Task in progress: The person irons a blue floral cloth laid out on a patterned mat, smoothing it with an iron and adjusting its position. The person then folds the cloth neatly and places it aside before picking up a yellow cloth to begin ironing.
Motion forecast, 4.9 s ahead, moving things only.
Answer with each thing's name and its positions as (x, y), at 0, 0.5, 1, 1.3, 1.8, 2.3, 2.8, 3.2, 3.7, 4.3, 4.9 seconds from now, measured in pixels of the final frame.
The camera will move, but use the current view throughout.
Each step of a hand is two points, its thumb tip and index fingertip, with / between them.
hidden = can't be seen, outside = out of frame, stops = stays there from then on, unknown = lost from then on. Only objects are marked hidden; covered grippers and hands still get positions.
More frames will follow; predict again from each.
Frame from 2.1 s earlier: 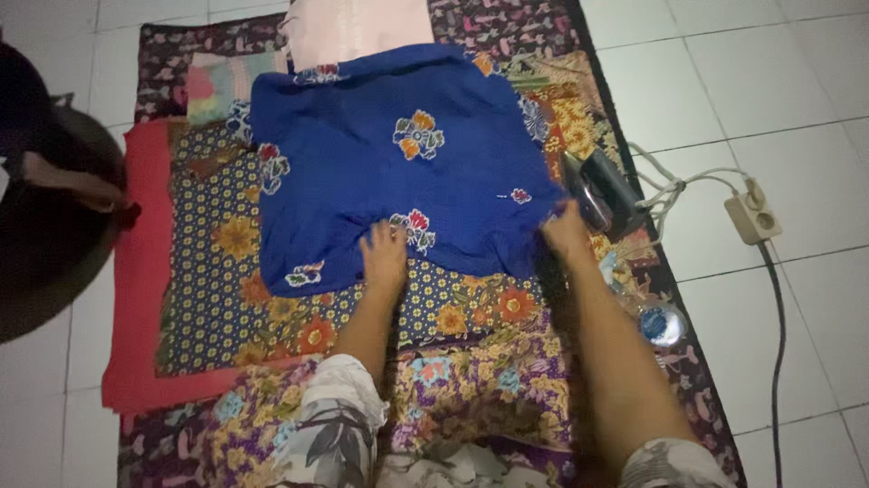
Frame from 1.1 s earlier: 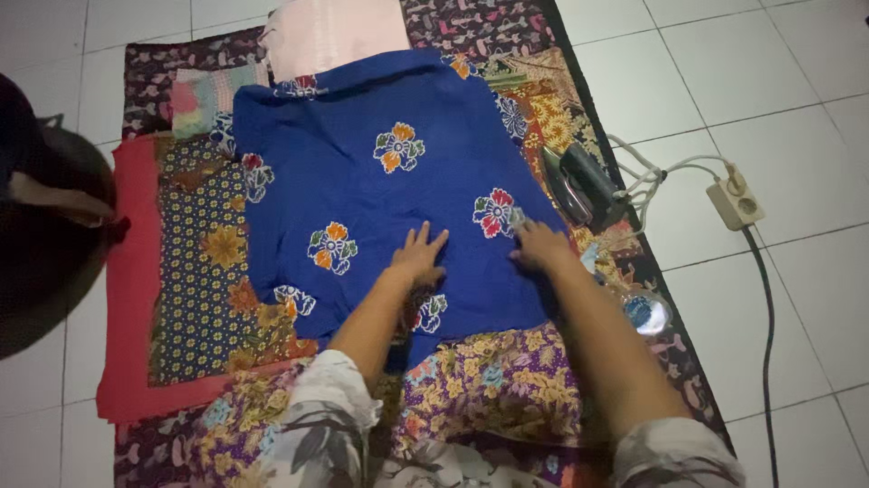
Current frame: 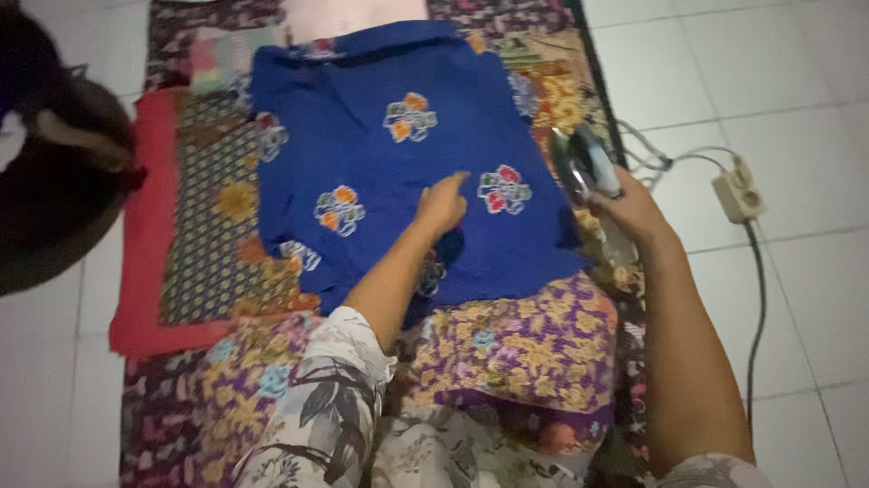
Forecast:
blue floral cloth: (401, 169) (401, 169) (401, 169) (401, 169) (401, 169) (401, 169) (404, 156) (401, 163) (409, 167) (407, 165) (408, 153)
dark electric iron: (577, 160) (577, 160) (577, 160) (577, 160) (577, 160) (575, 162) (491, 169) (506, 141) (451, 128) (397, 127) (325, 130)
clear plastic spray bottle: (608, 203) (404, 217) (425, 191) (531, 197) (616, 251) (643, 269) stops
left hand: (456, 198)/(464, 173) (296, 187)/(289, 168) (299, 193)/(293, 172) (381, 186)/(382, 165) (458, 195)/(463, 175) (469, 198)/(474, 184) (432, 189)/(420, 155) (435, 212)/(419, 169) (341, 186)/(330, 168) (259, 199)/(238, 191) (268, 202)/(244, 182)
right hand: (584, 201)/(595, 173) (369, 193)/(380, 188) (395, 178)/(421, 170) (505, 190)/(531, 176) (594, 237)/(609, 220) (574, 158)/(596, 143) (479, 165)/(493, 157) (489, 135)/(509, 134) (437, 132)/(452, 125) (389, 129)/(406, 118) (325, 134)/(334, 120)

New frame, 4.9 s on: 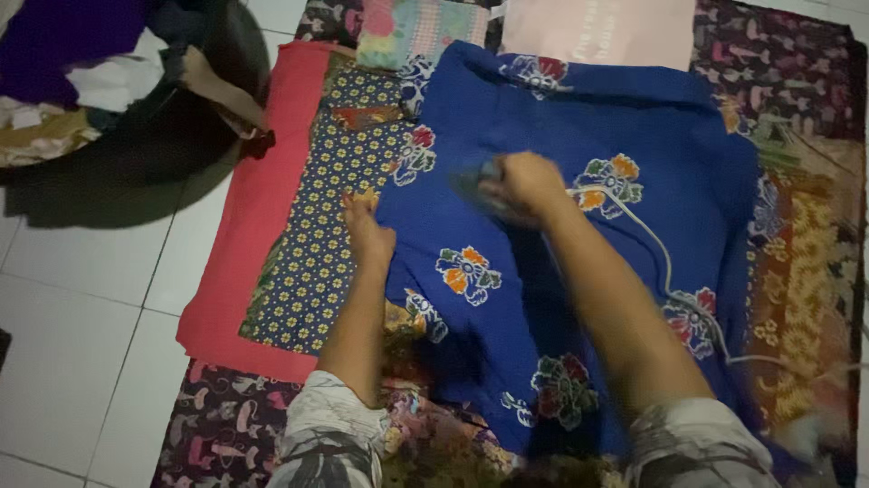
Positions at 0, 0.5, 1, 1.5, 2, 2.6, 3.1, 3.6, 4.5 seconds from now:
blue floral cloth: (570, 244) (576, 248) (567, 244) (560, 257) (566, 246) (572, 271) (555, 264) (549, 272) (541, 290)
dark electric iron: (494, 194) (450, 207) (578, 267) (435, 340) (446, 229) (489, 299) (754, 367) (827, 352) outside
left hand: (381, 226)/(364, 197) (386, 231)/(371, 207) (409, 266)/(399, 250) (338, 257)/(335, 248) (345, 253)/(339, 249) (423, 239)/(419, 223) (583, 316)/(587, 269) (614, 340)/(615, 279) (404, 198)/(375, 174)
right hand: (483, 188)/(497, 172) (438, 200)/(457, 185) (565, 232)/(589, 222) (432, 318)/(444, 297) (439, 200)/(449, 187) (478, 261)/(491, 256) (722, 308)/(749, 315) (760, 308)/(779, 299) (695, 248)/(753, 238)

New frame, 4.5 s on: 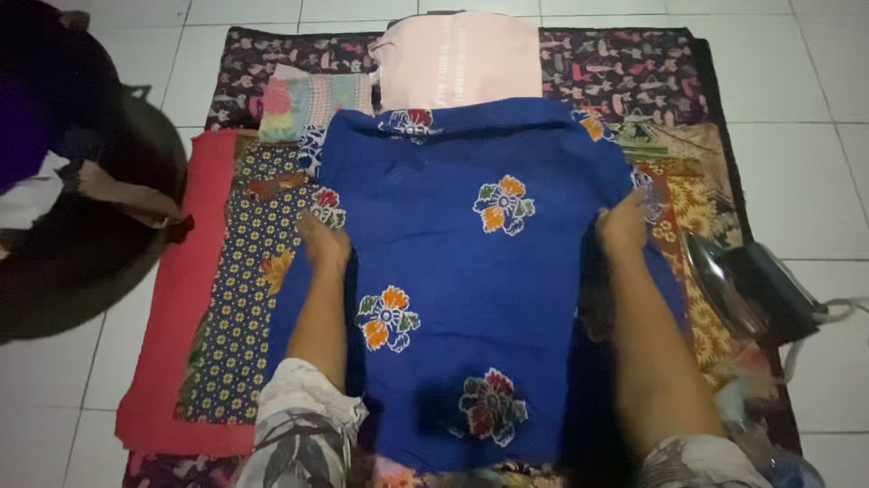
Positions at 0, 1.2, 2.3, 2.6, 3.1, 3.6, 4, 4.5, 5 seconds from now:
blue floral cloth: (475, 278) (477, 229) (479, 222) (476, 223) (476, 223) (470, 228) (470, 227) (457, 231) (458, 225)
left hand: (336, 224)/(304, 209) (417, 302)/(406, 272) (313, 317)/(307, 304) (293, 285)/(288, 273) (317, 287)/(305, 268) (255, 283)/(260, 277) (216, 273)/(216, 257) (207, 287)/(210, 274) (212, 294)/(217, 280)
right hand: (602, 207)/(646, 185) (468, 287)/(470, 264) (545, 309)/(545, 300) (440, 330)/(445, 299) (405, 342)/(408, 319) (401, 329)/(409, 312) (408, 308)/(404, 290) (411, 333)/(415, 328) (426, 336)/(424, 328)

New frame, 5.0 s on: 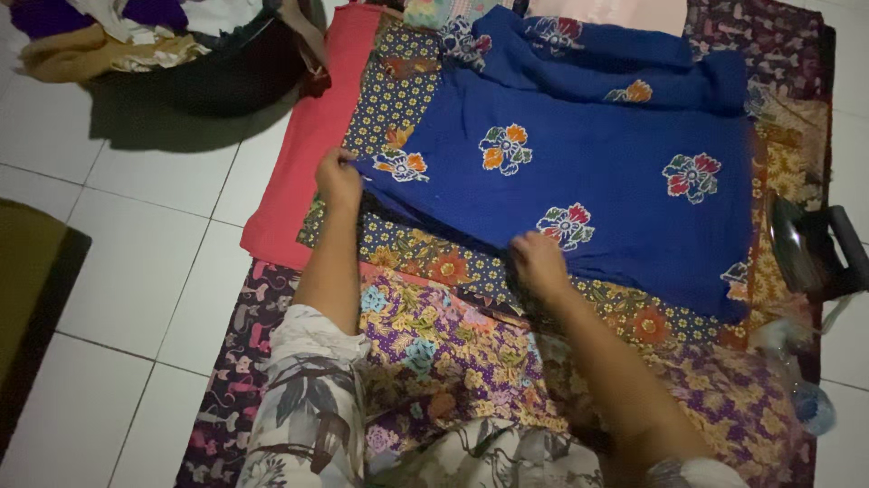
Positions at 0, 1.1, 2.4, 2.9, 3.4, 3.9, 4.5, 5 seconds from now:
blue floral cloth: (577, 163) (598, 60) (575, 161) (580, 164) (583, 184) (591, 180) (581, 179) (581, 179)
clear plastic spray bottle: (801, 389) (801, 389) (801, 389) (801, 389) (801, 389) (803, 384) (642, 295) (619, 267)
left hand: (342, 167)/(350, 156) (379, 8)/outside (557, 269)/(570, 257) (547, 261)/(554, 252) (531, 288)/(548, 282) (611, 320)/(623, 301) (457, 180)/(454, 171) (443, 193)/(439, 177)
right hand: (515, 254)/(515, 246) (663, 133)/(661, 108) (647, 256)/(653, 250) (765, 242)/(779, 231) (791, 322)/(792, 326) (755, 368)/(778, 355) (576, 234)/(568, 215) (568, 224)/(578, 229)

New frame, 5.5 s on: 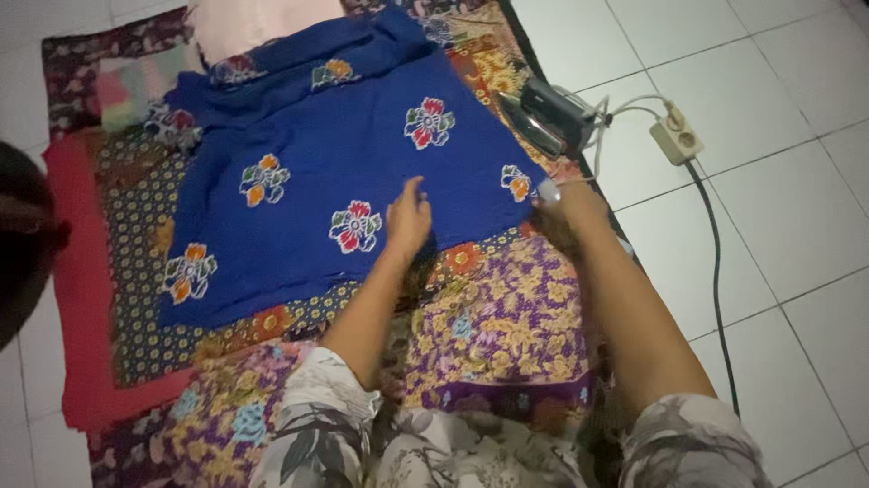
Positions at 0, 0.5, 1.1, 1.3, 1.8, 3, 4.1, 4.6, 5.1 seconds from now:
blue floral cloth: (342, 165) (342, 165) (357, 156) (357, 157) (359, 161) (353, 158) (362, 160) (378, 152) (351, 157)
dark electric iron: (547, 119) (545, 109) (464, 146) (455, 165) (431, 152) (516, 170) (428, 200) (394, 159) (463, 179)
clear plastic spray bottle: (570, 217) (586, 226) (606, 239) stops
left hand: (423, 202)/(418, 178) (451, 209)/(452, 189) (394, 210)/(368, 172) (394, 215)/(368, 174) (385, 200)/(372, 179) (417, 227)/(401, 174) (349, 227)/(316, 190) (339, 223)/(329, 199) (409, 220)/(384, 179)
right hand: (534, 204)/(561, 180) (554, 121)/(569, 91) (460, 137)/(479, 131) (450, 163)/(459, 158) (431, 150)/(440, 137) (508, 154)/(525, 147) (436, 203)/(440, 190) (397, 163)/(404, 148) (464, 166)/(477, 164)

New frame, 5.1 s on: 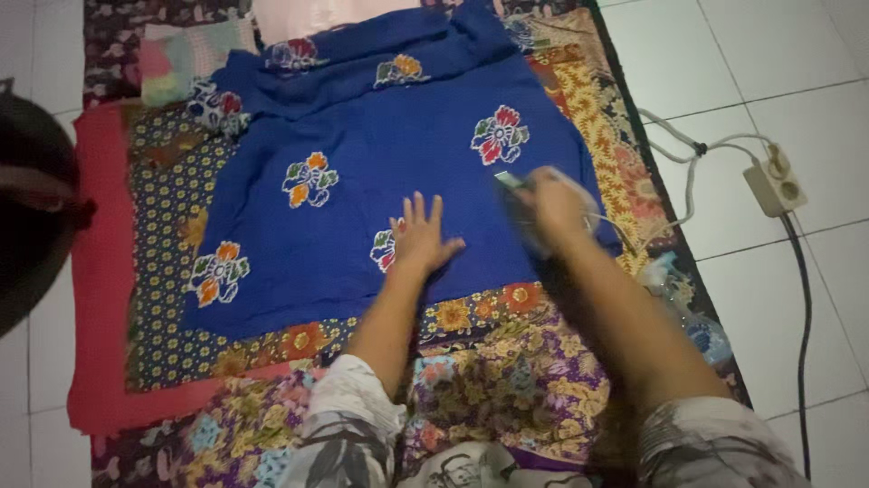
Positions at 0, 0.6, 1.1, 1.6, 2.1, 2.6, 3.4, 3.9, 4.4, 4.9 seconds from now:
blue floral cloth: (396, 169) (398, 173) (403, 169) (409, 161) (426, 161) (418, 157) (393, 143) (394, 157) (390, 158) (404, 147)
dark electric iron: (524, 210) (523, 211) (497, 181) (420, 128) (357, 164) (343, 164) (380, 175) (374, 211) (385, 247) (291, 279)
left hand: (453, 244)/(429, 195) (470, 270)/(451, 203) (424, 214)/(411, 182) (298, 201)/(272, 187) (254, 134)/(241, 139) (208, 119)/(196, 107) (290, 274)/(289, 251) (273, 306)/(277, 301) (195, 259)/(192, 255) (197, 276)/(182, 274)
right hand: (521, 191)/(536, 190) (527, 202)/(540, 186) (486, 175)/(503, 155) (401, 118)/(419, 103) (343, 162)/(354, 143) (334, 160)/(347, 142) (367, 168)/(379, 150) (364, 211)/(372, 192) (375, 244)/(386, 223) (280, 283)/(284, 261)

